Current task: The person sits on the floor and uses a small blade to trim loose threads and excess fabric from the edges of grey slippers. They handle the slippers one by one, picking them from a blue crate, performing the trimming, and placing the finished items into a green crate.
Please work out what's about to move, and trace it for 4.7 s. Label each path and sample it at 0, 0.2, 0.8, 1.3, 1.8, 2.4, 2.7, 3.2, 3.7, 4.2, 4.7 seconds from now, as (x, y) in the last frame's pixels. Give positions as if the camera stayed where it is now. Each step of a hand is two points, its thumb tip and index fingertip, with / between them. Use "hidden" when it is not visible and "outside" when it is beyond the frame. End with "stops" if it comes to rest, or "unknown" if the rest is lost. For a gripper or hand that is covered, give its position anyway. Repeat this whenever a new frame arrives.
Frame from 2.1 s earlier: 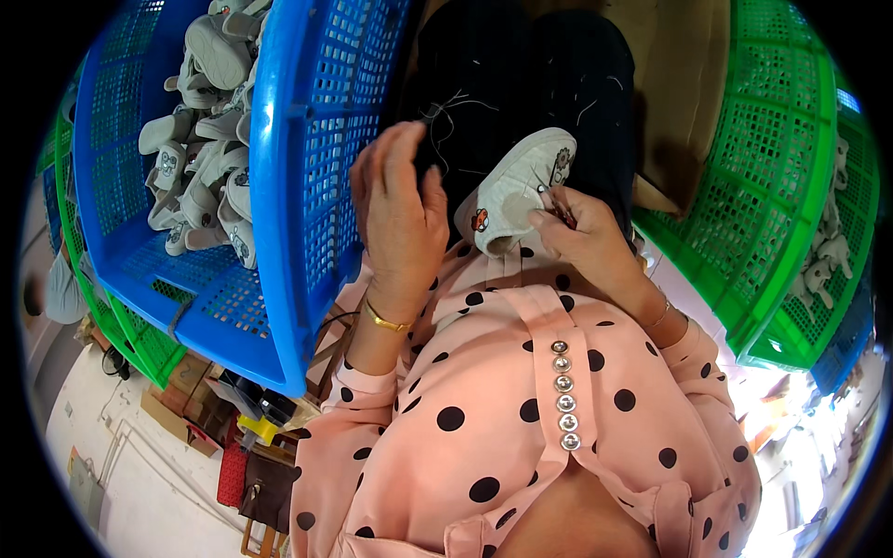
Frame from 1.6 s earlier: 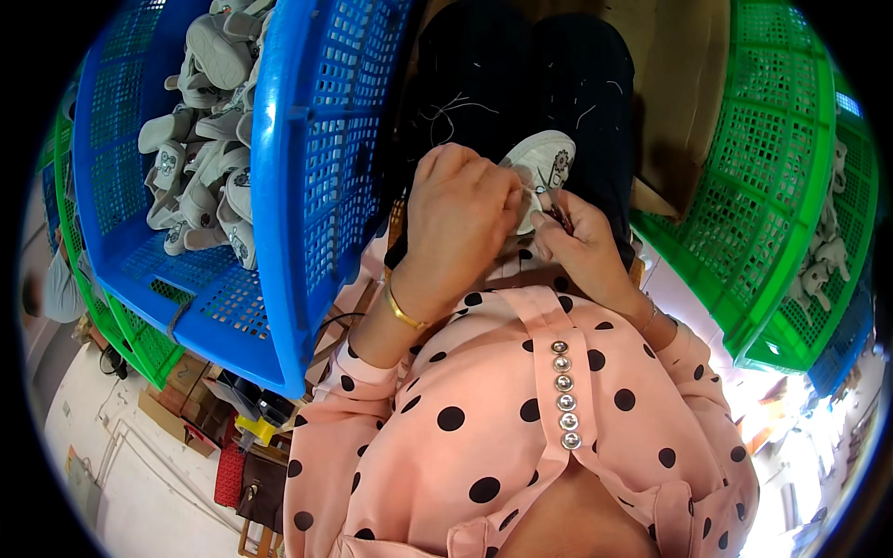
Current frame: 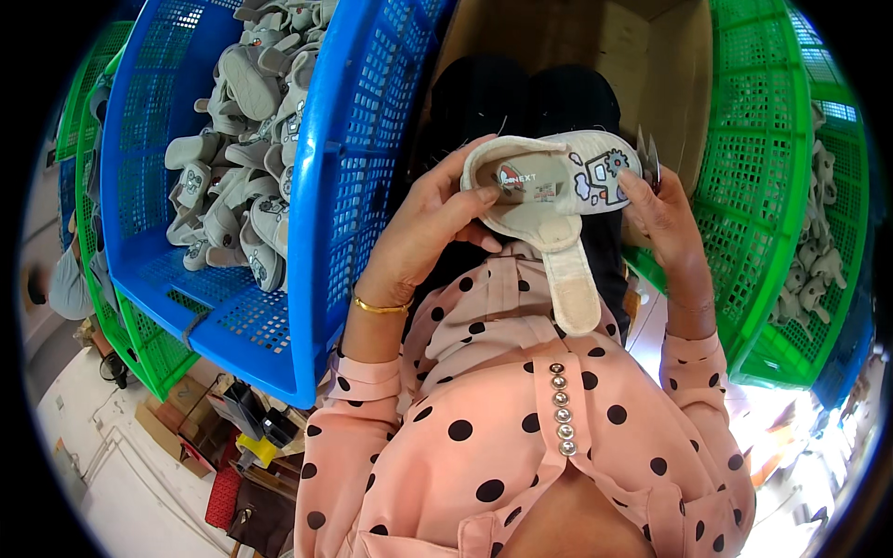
grey child's slipper with tractor print: (551, 181) (561, 182) (559, 176) (536, 181) (534, 194) (538, 221) (562, 229) (578, 231) (583, 231) (584, 233) (576, 227)
small metal thread snips: (649, 162) (662, 164) (660, 163) (619, 217) (607, 238) (596, 255) (625, 269) (613, 255) (611, 254) (615, 254) (620, 253)
left hand: (495, 190)/(500, 148) (434, 172)/(443, 166) (422, 155)/(426, 137) (561, 220)/(539, 179) (550, 241)/(547, 204) (545, 273)/(563, 252) (563, 289)/(578, 268) (582, 298)/(591, 278) (587, 300)/(588, 284) (588, 303)/(593, 285) (575, 292)/(589, 271)
right hand: (620, 169)/(604, 172) (636, 166)/(622, 170) (635, 165)/(620, 173) (585, 218)/(587, 195) (577, 241)/(589, 214) (587, 261)/(576, 270) (612, 275)/(636, 270) (633, 273)/(647, 273) (646, 280)/(643, 280) (643, 276)/(643, 277) (603, 260)/(626, 259)

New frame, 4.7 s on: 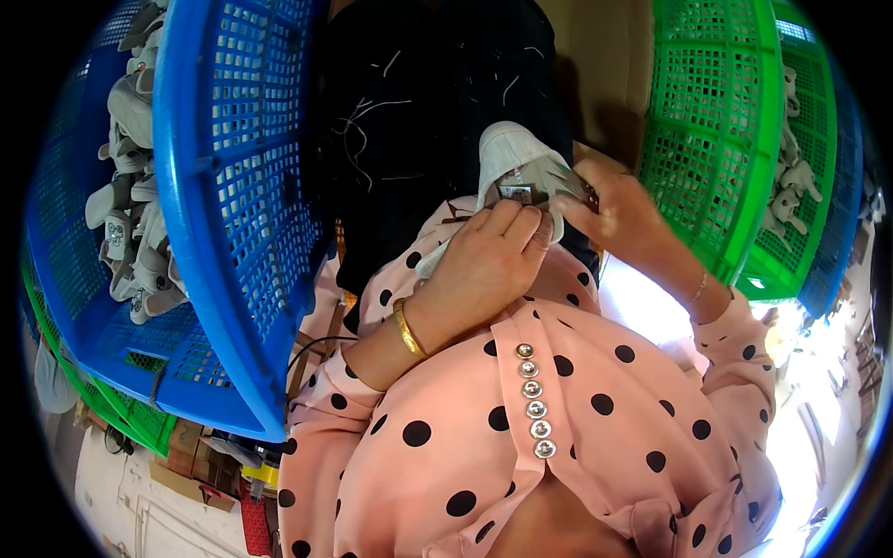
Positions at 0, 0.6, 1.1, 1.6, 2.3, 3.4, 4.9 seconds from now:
grey child's slipper with tractor print: (519, 170) (764, 91) hidden hidden hidden hidden hidden
small metal thread snips: (578, 191) (763, 168) (636, 71) (538, 95) (556, 145) (518, 174) (561, 139)
grey child's slipper with tractor print: hidden (130, 355) (205, 269) (154, 446) (495, 196) (517, 211) (519, 199)
left hand: (532, 246)/(544, 218) (261, 366)/(240, 367) (217, 280)/(218, 271) (191, 452)/(169, 440) (565, 554)/(574, 538) (483, 147)/(481, 141) (483, 174)/(488, 169)
right hand: (559, 202)/(585, 196) (784, 144)/(766, 128) (619, 69)/(587, 75) (480, 137)/(416, 122) (532, 158)/(550, 198) (521, 192)/(556, 186) (530, 169)/(539, 145)

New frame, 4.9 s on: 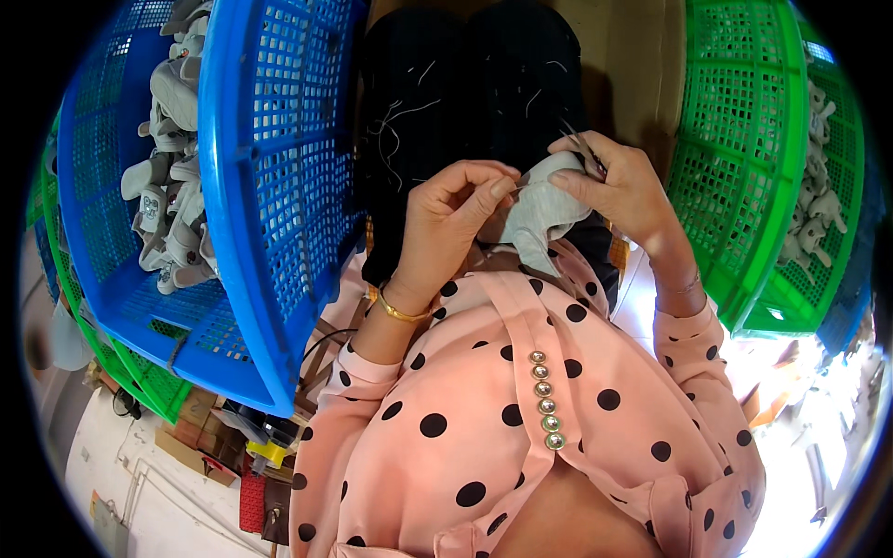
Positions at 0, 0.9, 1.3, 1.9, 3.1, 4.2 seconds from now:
small metal thread snips: (586, 153) (588, 153) (582, 154) (585, 157) (567, 189) (640, 179)
grey child's slipper with tractor print: (541, 209) (543, 205) (544, 204) (531, 207) (547, 235) (564, 193)
left hand: (506, 182)/(513, 178) (521, 189)/(516, 180) (524, 180)/(520, 179) (502, 162)/(507, 161) (547, 163)/(522, 203) (532, 214)/(521, 192)
right hand: (554, 181)/(566, 158) (555, 178)/(555, 156) (553, 178)/(554, 153) (556, 180)/(556, 154) (568, 207)/(612, 196) (579, 189)/(582, 176)

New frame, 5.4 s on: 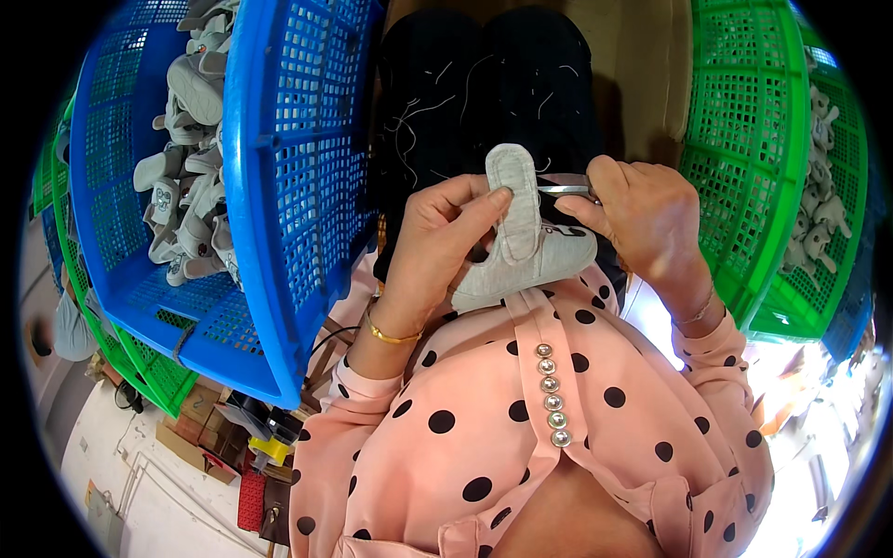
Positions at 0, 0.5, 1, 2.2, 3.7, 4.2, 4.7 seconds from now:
small metal thread snips: (568, 186) (563, 184) (561, 188) (566, 173) (535, 163) (545, 164) (555, 166)
left hand: (505, 196)/(518, 198) (507, 199)/(519, 199) (509, 203)/(521, 201) (501, 184)/(514, 183) (492, 175)/(510, 179) (501, 179)/(513, 187) (499, 179)/(513, 185)
right hand: (560, 205)/(612, 200) (559, 203)/(607, 197) (560, 206)/(607, 201) (544, 189)/(582, 171) (521, 179)/(555, 175) (591, 110)/(579, 147) (544, 185)/(595, 184)

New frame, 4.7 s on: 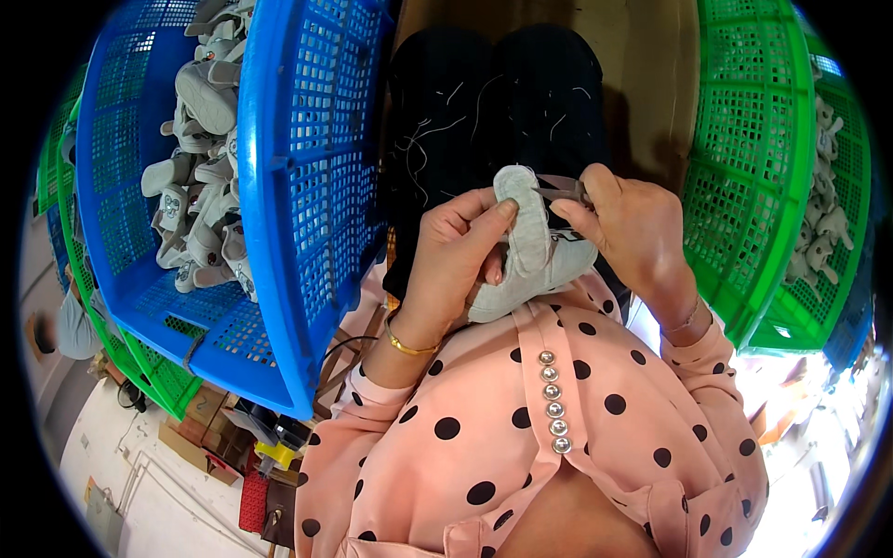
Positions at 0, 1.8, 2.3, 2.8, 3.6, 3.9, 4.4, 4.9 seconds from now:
small metal thread snips: (564, 190) (570, 190) (546, 199) (561, 169) (540, 189) (543, 182) (534, 187) (526, 191)
grey child's slipper with tractor print: (527, 265) (522, 252) (512, 255) (509, 256) (510, 255) (510, 255) (511, 249) (495, 251)
left hand: (510, 203)/(523, 209) (498, 202)/(503, 221) (495, 209)/(498, 227) (491, 204)/(492, 224) (495, 202)/(497, 219) (495, 203)/(491, 222) (477, 199)/(482, 211) (479, 195)/(480, 215)
right hand: (553, 208)/(602, 209) (562, 210)/(584, 190) (521, 220)/(542, 218) (526, 204)/(530, 212) (526, 211)/(547, 206) (524, 204)/(540, 209) (692, 113)/(680, 143) (499, 205)/(518, 198)

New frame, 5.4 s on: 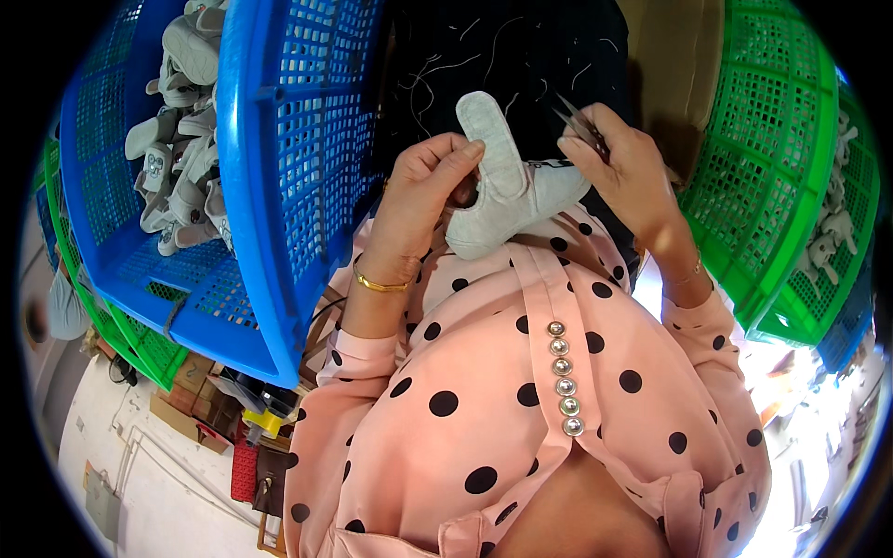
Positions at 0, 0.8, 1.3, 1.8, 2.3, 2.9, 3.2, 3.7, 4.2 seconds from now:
small metal thread snips: (585, 128) (625, 138) (631, 117) (636, 94) (642, 111) (603, 116) (595, 172) (557, 197) (549, 192)
grey child's slipper with tractor print: (511, 199) (520, 180) (524, 113) (574, 192) (567, 195) (526, 233) (520, 243) stops
left hand: (480, 146)/(480, 169) (474, 116)/(484, 137) (538, 179)/(538, 157) (575, 176)/(563, 132) (553, 149)/(555, 137) (553, 176)/(542, 187) (517, 174)/(520, 190) (509, 174)/(515, 192) (510, 173)/(511, 199)
right hand: (557, 141)/(583, 140) (591, 131)/(586, 125) (526, 136)/(554, 92) (623, 130)/(586, 123) (613, 113)/(607, 136) (565, 121)/(562, 124) (579, 193)/(613, 177) (552, 222)/(605, 204) (545, 215)/(593, 203)

